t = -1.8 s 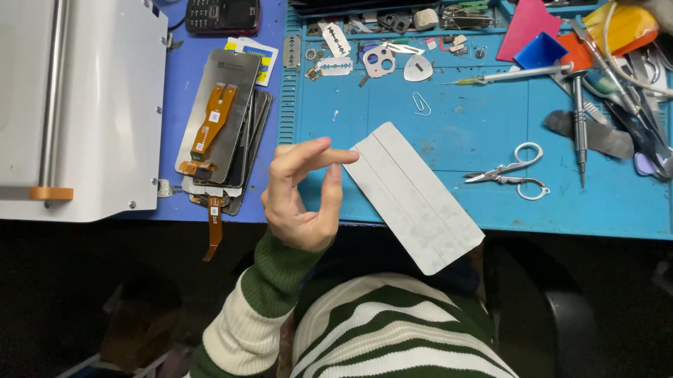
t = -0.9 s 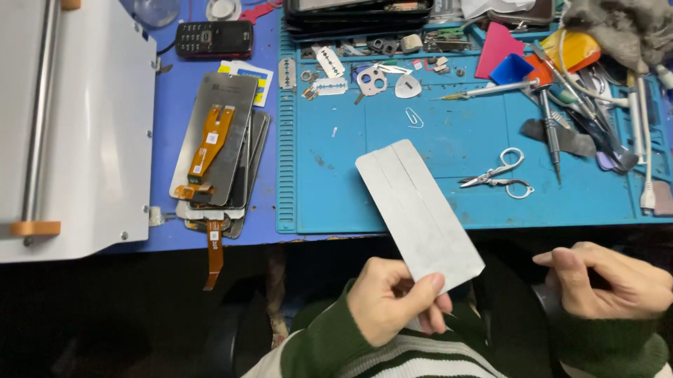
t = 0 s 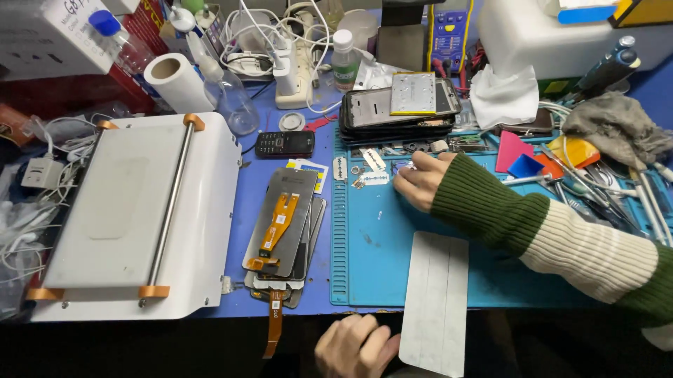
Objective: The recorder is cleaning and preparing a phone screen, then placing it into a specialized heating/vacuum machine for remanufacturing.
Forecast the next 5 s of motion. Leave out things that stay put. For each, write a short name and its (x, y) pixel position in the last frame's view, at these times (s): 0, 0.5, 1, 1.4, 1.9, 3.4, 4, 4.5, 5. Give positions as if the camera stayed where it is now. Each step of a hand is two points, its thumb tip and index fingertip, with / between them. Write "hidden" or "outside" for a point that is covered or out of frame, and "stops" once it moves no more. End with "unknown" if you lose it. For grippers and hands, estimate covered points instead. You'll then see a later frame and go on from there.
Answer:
phone screen with pale backing film: (434, 302) (440, 301) (468, 278) (470, 231) (474, 223) (479, 196) (469, 214) (462, 208) (467, 225)
small flat scraper plate with holes: (406, 168) (450, 188) (504, 213) (505, 254) (508, 253) hidden hidden hidden hidden
left hand: (405, 330)/(383, 328) (429, 339)/(439, 324) (473, 321)/(483, 298) (461, 243)/(479, 231) (461, 227)/(485, 216) (478, 224)/(477, 170) (474, 214)/(486, 198) (468, 211)/(473, 186) (489, 230)/(487, 203)
right hand: (410, 176)/(408, 180) (403, 155)/(410, 172) (521, 205)/(502, 200) (536, 246)/(533, 265) (527, 268)/(534, 251) (484, 219)/(486, 226) (472, 241)/(474, 249) (472, 235)/(477, 246) (476, 247)/(474, 250)

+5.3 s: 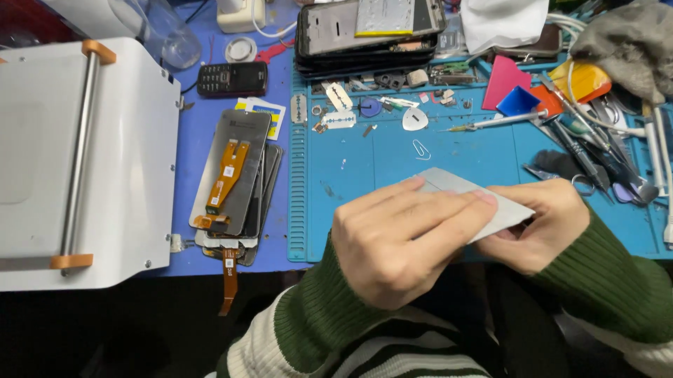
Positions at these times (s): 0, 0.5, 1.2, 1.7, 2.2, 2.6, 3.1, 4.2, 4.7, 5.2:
phone screen with pale backing film: (473, 206) (475, 301) (455, 270) (448, 262) (435, 259) (432, 264) stops
small flat scraper plate with holes: hidden hidden hidden hidden hidden (521, 233) (514, 237) (536, 249) (444, 234) (441, 223)
left hand: (467, 217)/(489, 206) (459, 357)/(484, 341) (448, 340)/(478, 321) (454, 328)/(479, 313) (441, 303)/(457, 298) (438, 294)/(456, 283) (436, 279)/(450, 279) (435, 283)/(451, 279) (436, 284)/(450, 281) (439, 286)/(431, 299)
right hand: (483, 226)/(463, 212) (497, 269)/(482, 288) (499, 287)/(480, 304) (503, 263)/(499, 229) (506, 265)/(505, 235) (520, 232)/(511, 213) (523, 228)/(516, 224) (543, 258)/(537, 262) (464, 245)/(449, 240) (465, 254)/(446, 229)

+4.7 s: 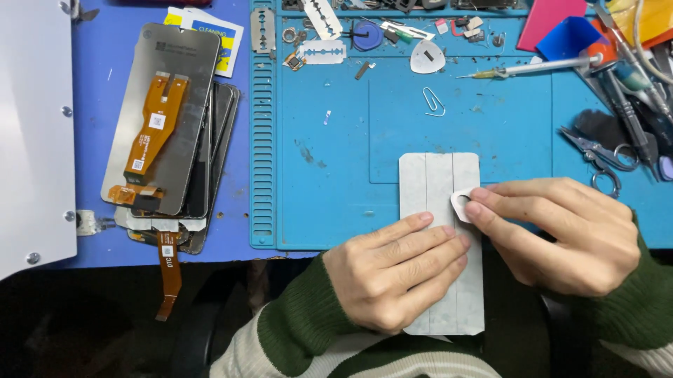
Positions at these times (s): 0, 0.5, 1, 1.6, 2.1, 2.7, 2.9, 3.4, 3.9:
small flat scraper plate with holes: (465, 205) (463, 190) (462, 231) (456, 224) (462, 246) (463, 218) (472, 247) (455, 245) (450, 225)
left hand: (449, 272)/(462, 263) (453, 275)/(439, 286) (446, 269)/(444, 277) (453, 271)/(437, 288) stops
right hand: (492, 224)/(469, 212) (492, 237)/(468, 198) (502, 285)/(465, 240) (497, 274)/(459, 232) (502, 287)/(472, 250) (501, 271)/(468, 231) (520, 289)/(480, 254) (488, 292)/(467, 253) (481, 272)/(456, 235)

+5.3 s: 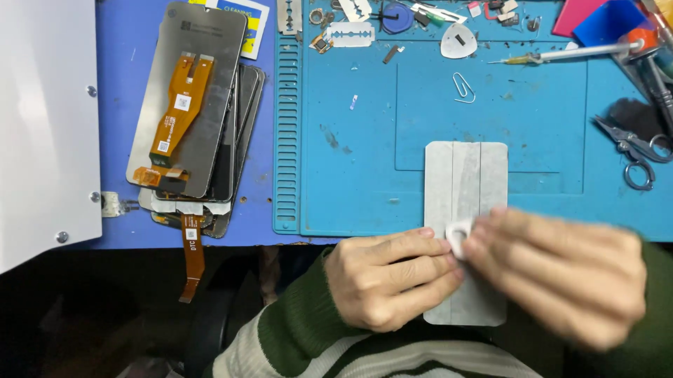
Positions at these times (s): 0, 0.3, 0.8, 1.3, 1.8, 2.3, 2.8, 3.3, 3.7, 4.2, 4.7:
phone screen with pale backing film: (466, 233) (465, 231) (472, 236) (470, 236) (471, 235) (471, 233) (469, 236) (470, 234) (467, 237) (466, 233) (477, 241)
small flat scraper plate with holes: (460, 237) (465, 170) (460, 211) (456, 243) (452, 243) (439, 242) (437, 238) (436, 222) (431, 156) (448, 151) (458, 198)
left hand: (446, 276)/(460, 275) (446, 277)/(456, 274) (445, 275)/(463, 280) (441, 270)/(462, 279) (442, 270)/(464, 278) (441, 275)/(464, 278) (443, 272)/(463, 280) (441, 271)/(463, 277) (441, 280)/(459, 279) (438, 272)/(455, 276) (443, 265)/(465, 219)
right hand: (502, 287)/(470, 247) (497, 212)/(468, 182) (499, 258)/(471, 222) (499, 296)/(469, 252) (488, 289)/(464, 252) (477, 286)/(453, 253) (470, 289)/(446, 248) (472, 281)/(448, 241) (445, 176)/(437, 164) (468, 172)/(448, 157) (489, 251)/(472, 223)

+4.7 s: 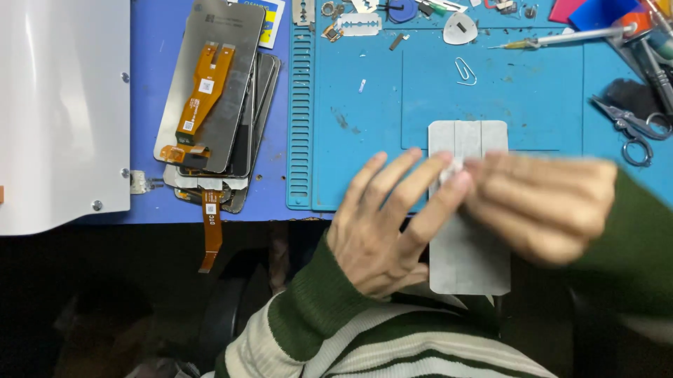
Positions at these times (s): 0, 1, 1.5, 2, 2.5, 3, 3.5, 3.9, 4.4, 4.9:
small flat scraper plate with holes: (452, 171) (438, 214) (456, 201) (462, 214) (466, 238) (491, 219) (508, 199) (512, 217) (519, 214) (489, 243)
left hand: (438, 233)/(457, 185) (472, 263)/(443, 157) (462, 291)/(446, 155) (473, 259)/(447, 156) (473, 281)/(447, 154) (472, 290)/(445, 154) (467, 287)/(445, 157) (476, 287)/(446, 154) (473, 286)/(448, 150) (476, 287)/(448, 147)
right hand: (482, 219)/(467, 195) (460, 251)/(446, 228) (481, 247)/(455, 208) (491, 254)/(464, 223) (501, 276)/(465, 251) (520, 250)/(490, 223) (545, 235)/(508, 201) (559, 268)/(506, 217) (559, 268)/(522, 218) (545, 282)/(487, 241)

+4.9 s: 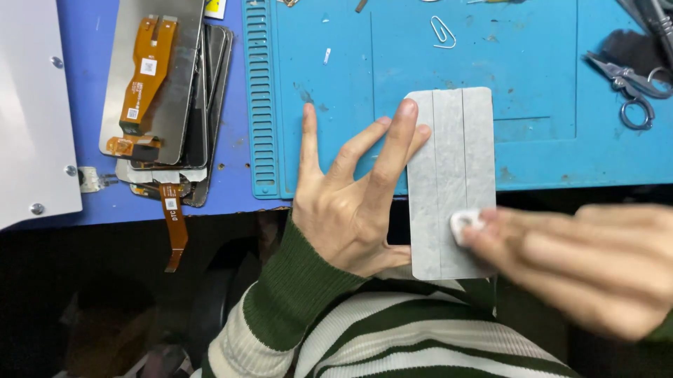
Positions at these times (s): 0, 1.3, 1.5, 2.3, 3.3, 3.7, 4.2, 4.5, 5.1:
phone screen with pale backing film: (451, 184) (460, 197) (465, 187) (423, 214) (421, 164) (461, 182) (476, 199) (471, 194) (458, 195)
small flat scraper plate with holes: (466, 226) (426, 200) (448, 160) (570, 103) (505, 270) (640, 202) (558, 218) (552, 213) (612, 269)
left hand: (450, 275)/(420, 122) (462, 256)/(427, 135) (455, 268)/(428, 125) (428, 248)/(481, 155) (413, 145)/(417, 54) (375, 283)/(417, 68) (464, 209)/(436, 83) (463, 200)/(484, 170) (451, 199)/(445, 163)
right hand: (526, 265)/(464, 224) (453, 227)/(431, 212) (476, 193)/(448, 168) (593, 116)/(596, 85) (541, 258)/(518, 253) (634, 194)/(592, 200) (534, 219)/(527, 226) (536, 210)/(464, 203) (602, 255)/(582, 269)

